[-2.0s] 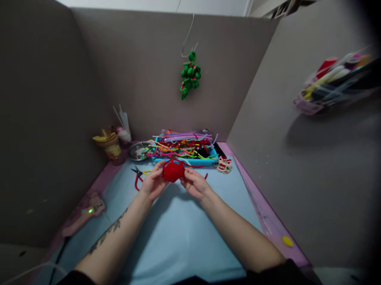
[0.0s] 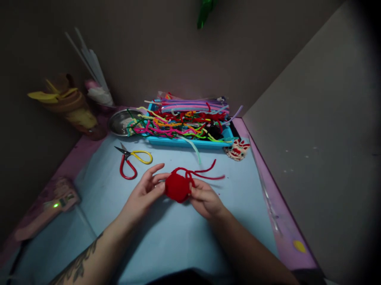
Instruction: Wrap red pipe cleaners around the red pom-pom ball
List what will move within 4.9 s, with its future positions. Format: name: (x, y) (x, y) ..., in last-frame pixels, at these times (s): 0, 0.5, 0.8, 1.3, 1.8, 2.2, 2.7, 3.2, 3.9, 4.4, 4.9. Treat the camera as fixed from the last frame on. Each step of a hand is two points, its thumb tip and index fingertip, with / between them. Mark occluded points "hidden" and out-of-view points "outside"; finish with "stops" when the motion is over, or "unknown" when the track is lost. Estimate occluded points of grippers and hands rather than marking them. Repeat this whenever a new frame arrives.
red ball with pipe cleaner frame and tail: (179, 186) (177, 191) (176, 188) (172, 181) (173, 183) (175, 189) (177, 196) (180, 179) (168, 183) (173, 190) (172, 190)
left hand: (166, 183)/(163, 165) (171, 192)/(168, 171) (168, 189)/(166, 170) (164, 180)/(163, 170) (165, 183)/(162, 169) (168, 187)/(164, 169) (171, 190)/(169, 171) (164, 183)/(157, 166) (170, 186)/(160, 168) (172, 188)/(166, 172) (173, 189)/(165, 169)
right hand: (191, 190)/(181, 187) (192, 194)/(187, 194) (194, 190)/(183, 186) (183, 187)/(179, 186) (186, 187)/(179, 183) (188, 186)/(182, 184) (189, 187)/(181, 188) (192, 182)/(185, 177) (185, 187)/(187, 185) (185, 190)/(182, 188) (183, 190)/(181, 191)

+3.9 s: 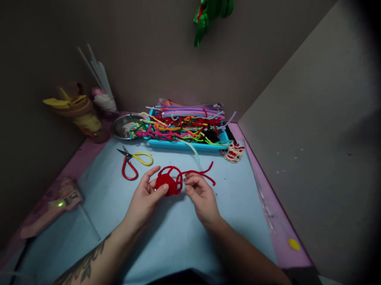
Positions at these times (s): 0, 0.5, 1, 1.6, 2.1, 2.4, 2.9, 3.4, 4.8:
red ball with pipe cleaner frame and tail: (168, 182) (173, 188) (172, 189) (171, 189) (170, 187) (169, 184) (170, 187) (172, 189) (175, 198)
left hand: (170, 184)/(161, 168) (173, 186)/(166, 172) (173, 187)/(165, 170) (173, 186)/(163, 168) (171, 185)/(162, 166) (172, 188)/(160, 162) (174, 190)/(162, 165) (179, 194)/(169, 169) (175, 194)/(169, 169)
right hand: (185, 186)/(186, 184) (185, 188)/(181, 186) (183, 189)/(181, 189) (181, 190)/(179, 189) (181, 189)/(179, 188) (184, 188)/(179, 187) (182, 191)/(177, 190) (181, 188)/(181, 188) (180, 188)/(183, 193)

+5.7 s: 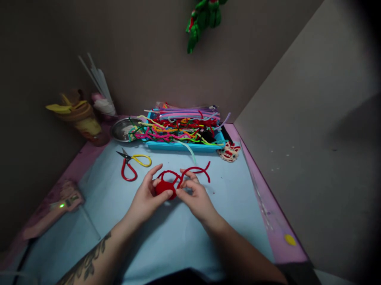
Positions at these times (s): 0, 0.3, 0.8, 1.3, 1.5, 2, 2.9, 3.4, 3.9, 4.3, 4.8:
red ball with pipe cleaner frame and tail: (167, 187) (167, 187) (168, 190) (172, 198) (172, 200) (184, 179) (173, 182) (177, 176) (175, 177) (176, 176) (176, 180)
left hand: (174, 190)/(162, 166) (174, 191)/(163, 166) (175, 194)/(165, 168) (177, 199)/(170, 172) (177, 200)/(171, 173) (164, 179)/(157, 167) (163, 179)/(154, 165) (175, 188)/(167, 171) (176, 191)/(162, 171) (173, 186)/(162, 169) (172, 185)/(169, 169)
right hand: (177, 190)/(180, 193) (176, 190)/(180, 195) (177, 189)/(180, 196) (176, 188)/(178, 187) (175, 189)/(178, 193) (196, 171)/(190, 176) (183, 177)/(182, 181) (188, 176)/(185, 172) (187, 175)/(183, 175) (186, 180)/(184, 181) (182, 194)/(181, 194)

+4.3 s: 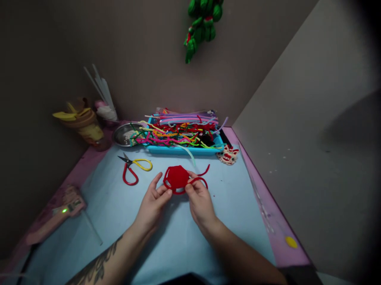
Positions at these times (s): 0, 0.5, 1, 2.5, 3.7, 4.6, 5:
right hand: (187, 183)/(185, 184) (183, 197)/(182, 197) (189, 179)/(186, 178) (187, 178)/(184, 179) (181, 187)/(182, 192) (187, 179)/(188, 189) unknown

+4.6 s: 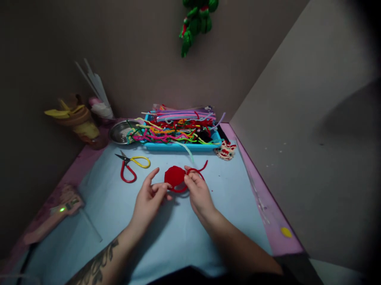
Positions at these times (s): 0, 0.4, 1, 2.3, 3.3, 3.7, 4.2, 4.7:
red ball with pipe cleaner frame and tail: (176, 178) (178, 177) (170, 180) (170, 179) (172, 181) (169, 181) (166, 179) (164, 179)
left hand: (170, 183)/(160, 170) (176, 188)/(162, 173) (177, 188)/(162, 173) (170, 183)/(162, 171) (174, 185)/(164, 175) (174, 186)/(162, 174) (170, 182)/(158, 173) (168, 182)/(157, 171)

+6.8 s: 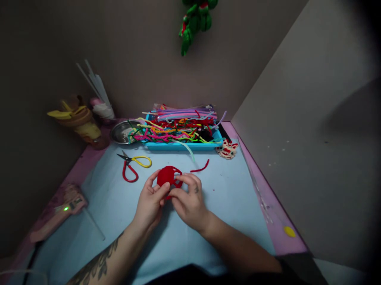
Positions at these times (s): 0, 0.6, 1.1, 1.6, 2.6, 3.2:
right hand: (176, 195)/(170, 194) (187, 189)/(183, 190) (181, 185)/(175, 183) (181, 185)/(178, 186) (169, 198)/(168, 194) (189, 172)/(189, 173)

